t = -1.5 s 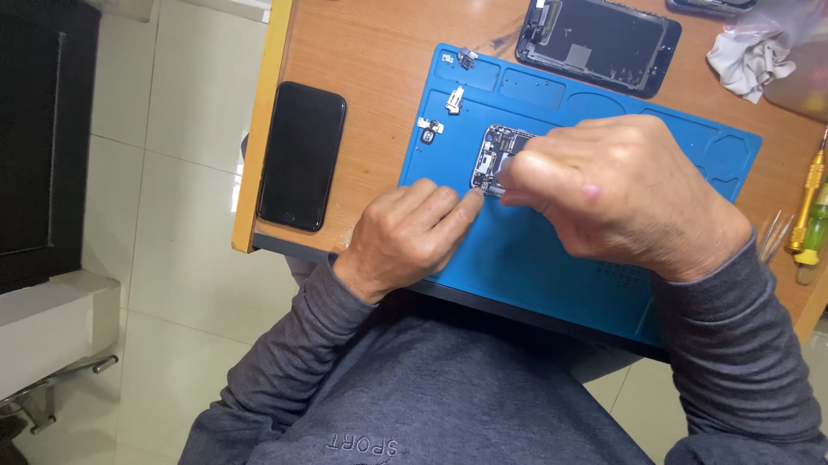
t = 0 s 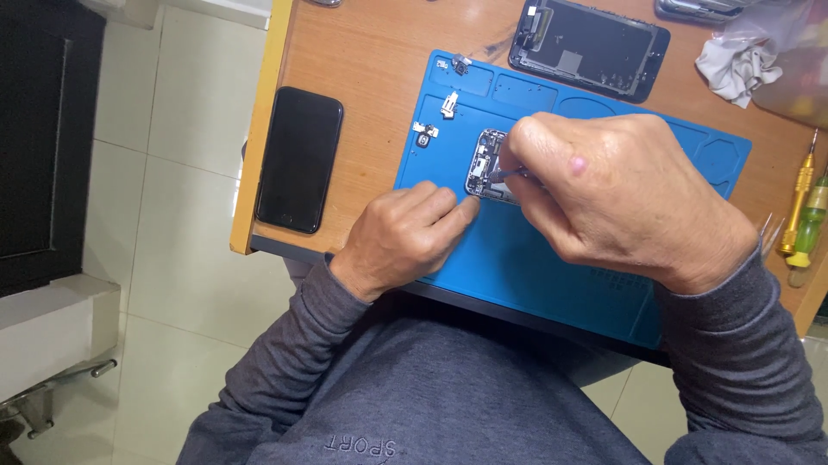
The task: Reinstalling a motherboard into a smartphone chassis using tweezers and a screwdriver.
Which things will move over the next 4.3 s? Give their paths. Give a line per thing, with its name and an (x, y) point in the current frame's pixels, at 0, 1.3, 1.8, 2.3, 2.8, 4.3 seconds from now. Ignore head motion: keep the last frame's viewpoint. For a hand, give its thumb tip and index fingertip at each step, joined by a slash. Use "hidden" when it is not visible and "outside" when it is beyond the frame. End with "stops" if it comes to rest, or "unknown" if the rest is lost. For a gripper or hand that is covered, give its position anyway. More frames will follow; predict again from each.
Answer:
precision screwdriver with pink cap: (528, 172) (535, 166) (532, 173) (530, 170) (532, 169) (732, 106)
left hand: (464, 199)/(465, 207) (463, 199)/(464, 209) (464, 199)/(464, 209) (462, 198)/(462, 211) (462, 198)/(459, 214) (505, 225)/(500, 213)
right hand: (522, 171)/(534, 170) (511, 165)/(578, 179) (521, 169)/(547, 173) (517, 171)/(534, 153) (511, 167)/(556, 171) (718, 115)/(738, 83)

